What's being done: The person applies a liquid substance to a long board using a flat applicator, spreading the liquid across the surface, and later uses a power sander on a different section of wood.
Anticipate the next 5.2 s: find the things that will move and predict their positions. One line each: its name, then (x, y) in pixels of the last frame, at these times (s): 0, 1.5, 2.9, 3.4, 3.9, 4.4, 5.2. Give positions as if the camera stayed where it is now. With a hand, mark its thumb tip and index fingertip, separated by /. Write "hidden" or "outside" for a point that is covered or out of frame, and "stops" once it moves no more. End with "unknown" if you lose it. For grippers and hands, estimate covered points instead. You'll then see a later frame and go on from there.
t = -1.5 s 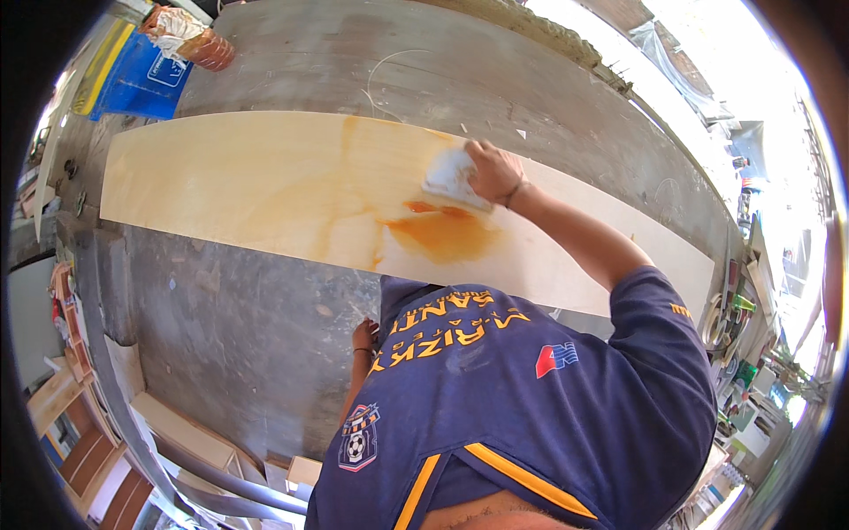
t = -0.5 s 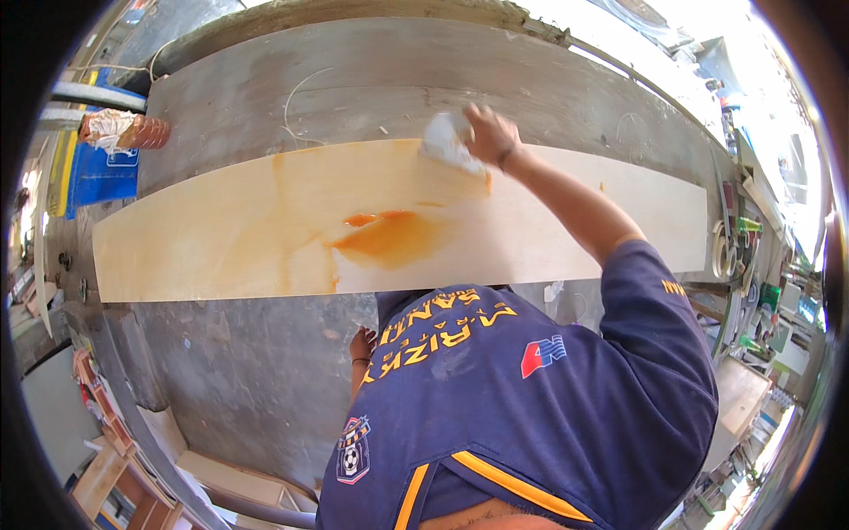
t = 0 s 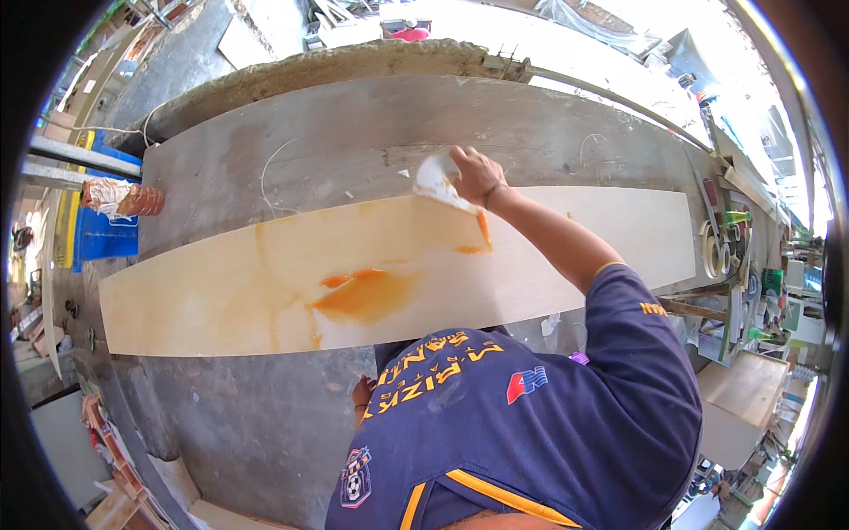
white flat glue spreader: (440, 183) (538, 169) (624, 206) (633, 213) (601, 210) (412, 209) (397, 254)
left hand: (371, 378)/(370, 378) (392, 358)/(394, 360) (380, 358)/(379, 353) (384, 337)/(387, 343) (372, 363)/(374, 368) (359, 393)/(369, 393) (359, 400)/(368, 404)
right hand: (464, 177)/(461, 162) (554, 168)/(556, 153) (626, 213)/(631, 199) (639, 235)/(641, 223) (600, 219)/(599, 211) (401, 208)/(409, 203) (424, 254)/(397, 253)

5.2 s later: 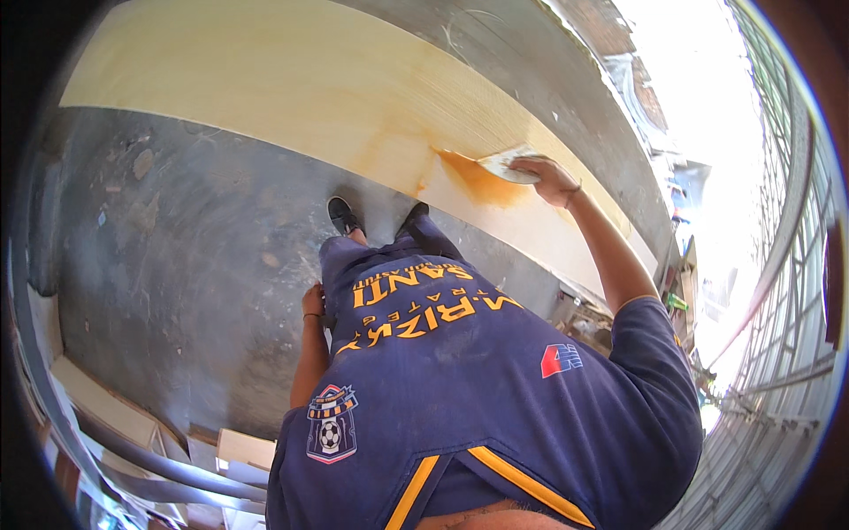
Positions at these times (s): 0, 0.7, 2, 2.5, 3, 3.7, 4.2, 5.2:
white flat glue spreader: (511, 164) (471, 161) (495, 235) (555, 212) (569, 210) (541, 299) (560, 305) (618, 305)
left hand: (320, 282)/(323, 290) (316, 264)/(321, 272) (373, 311)/(374, 310) (400, 327)/(401, 323) (438, 353)/(437, 351) (474, 335)/(472, 334) stops
right hand: (535, 181)/(511, 163) (491, 187)/(478, 168) (527, 248)/(516, 238) (561, 225)/(552, 213) (577, 220)/(566, 209) (558, 298)/(551, 294) (575, 307)/(567, 302) (627, 308)/(621, 302)

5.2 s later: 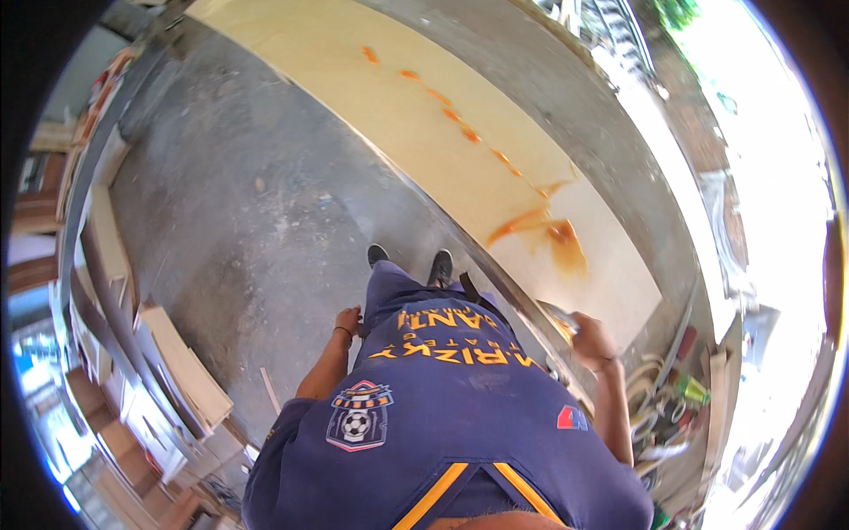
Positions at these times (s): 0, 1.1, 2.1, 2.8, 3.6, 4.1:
white flat glue spreader: (560, 321) (347, 23) (390, 66) (519, 182) (535, 194) (530, 209)
left hand: (359, 305)/(362, 311) (288, 241)/(296, 243) (287, 225)/(295, 233) (324, 253)/(326, 255) (329, 316)/(335, 316) (355, 358)/(354, 357)
right hand: (579, 333)/(568, 318) (338, 28)/(349, 27) (385, 90)/(389, 91) (538, 204)/(511, 186) (543, 219)/(531, 200) (542, 238)/(529, 215)

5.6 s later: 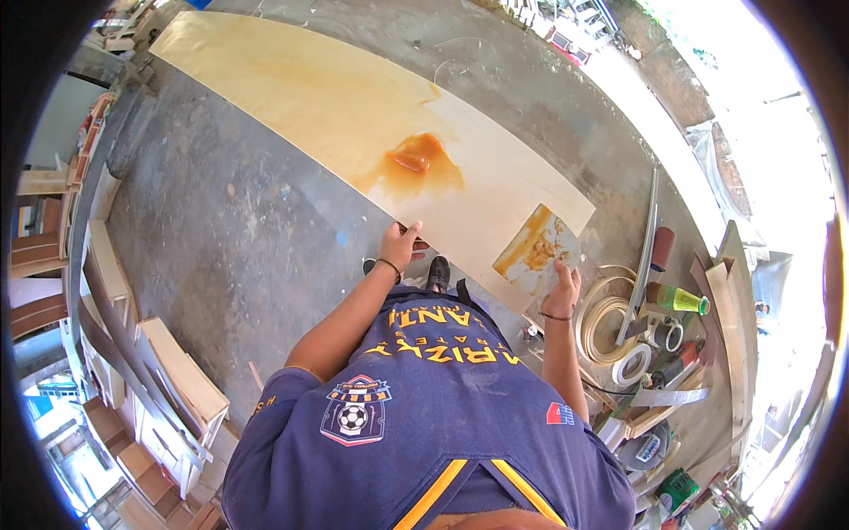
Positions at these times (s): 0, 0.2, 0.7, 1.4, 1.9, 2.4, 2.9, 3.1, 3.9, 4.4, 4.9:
white flat glue spreader: (537, 250) (555, 240) (450, 122) (420, 190) (411, 174) (432, 117) (473, 88) (476, 154) (499, 152) (531, 184) (560, 198)
left hand: (421, 222)/(420, 228) (417, 227)/(416, 234) (331, 265)/(333, 273) (326, 250)/(331, 255) (325, 308)/(324, 311) (311, 271)/(316, 278) (325, 305)/(322, 304) (326, 296)/(326, 300) unknown
right hand: (560, 263)/(560, 251) (572, 255)/(576, 242) (476, 183)/(468, 152) (428, 181)/(423, 163) (425, 169)/(427, 148) (443, 112)/(457, 100) (478, 93)/(496, 79) (484, 142)/(498, 124) (513, 155)/(523, 143) (542, 185)/(553, 174) (566, 197)/(584, 192)

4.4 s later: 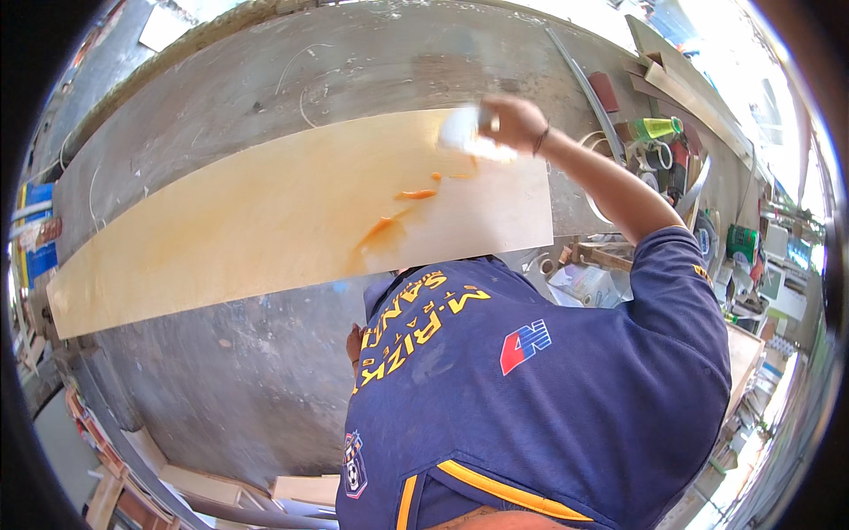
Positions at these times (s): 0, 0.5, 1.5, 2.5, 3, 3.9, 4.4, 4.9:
white flat glue spreader: (474, 134) (504, 124) (563, 154) (518, 173) (572, 191) (560, 200) (484, 156) (477, 196)
right hand: (485, 129)/(483, 110) (510, 121)/(518, 102) (549, 153)/(561, 142) (531, 172)/(549, 163) (575, 189)/(586, 188) (574, 210)/(580, 197) (508, 189)/(502, 164) (497, 211)/(487, 205)

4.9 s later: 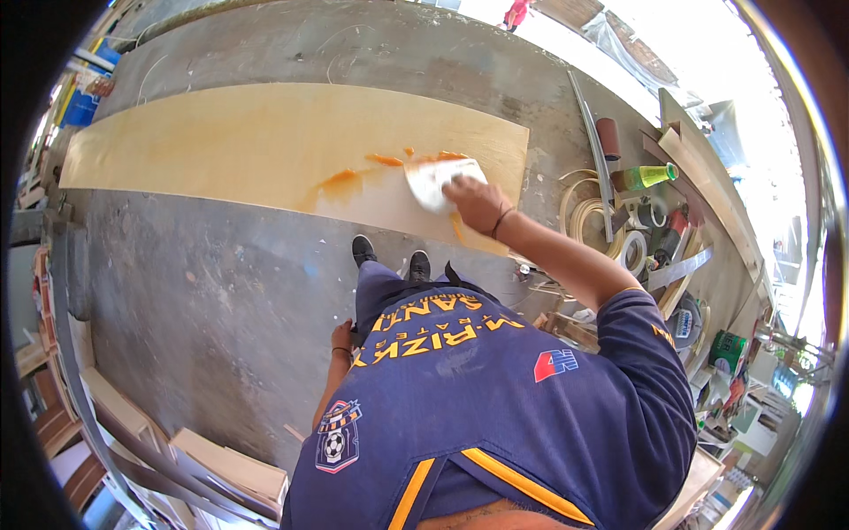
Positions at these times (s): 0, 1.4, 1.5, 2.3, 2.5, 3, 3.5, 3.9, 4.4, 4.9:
white flat glue spreader: (443, 183) (413, 192) (399, 244) (341, 152) (333, 235) (303, 223) (405, 244) (483, 124) (474, 209) (330, 172)
left hand: (351, 327)/(351, 323) (366, 338)/(368, 341) (367, 332)/(374, 338) (381, 356)/(380, 355) (379, 362)/(379, 362) (342, 337)/(343, 344) (322, 335)/(320, 336) (302, 321)/(312, 325) (316, 326)/(324, 330) (314, 328)/(322, 331)
right hand: (459, 202)/(450, 195) (436, 212)/(418, 199) (432, 248)/(404, 234) (361, 166)/(357, 160) (356, 234)/(351, 231) (321, 230)/(307, 224) (431, 267)/(410, 244) (509, 143)/(484, 123) (473, 239)/(477, 224) (338, 197)/(343, 189)

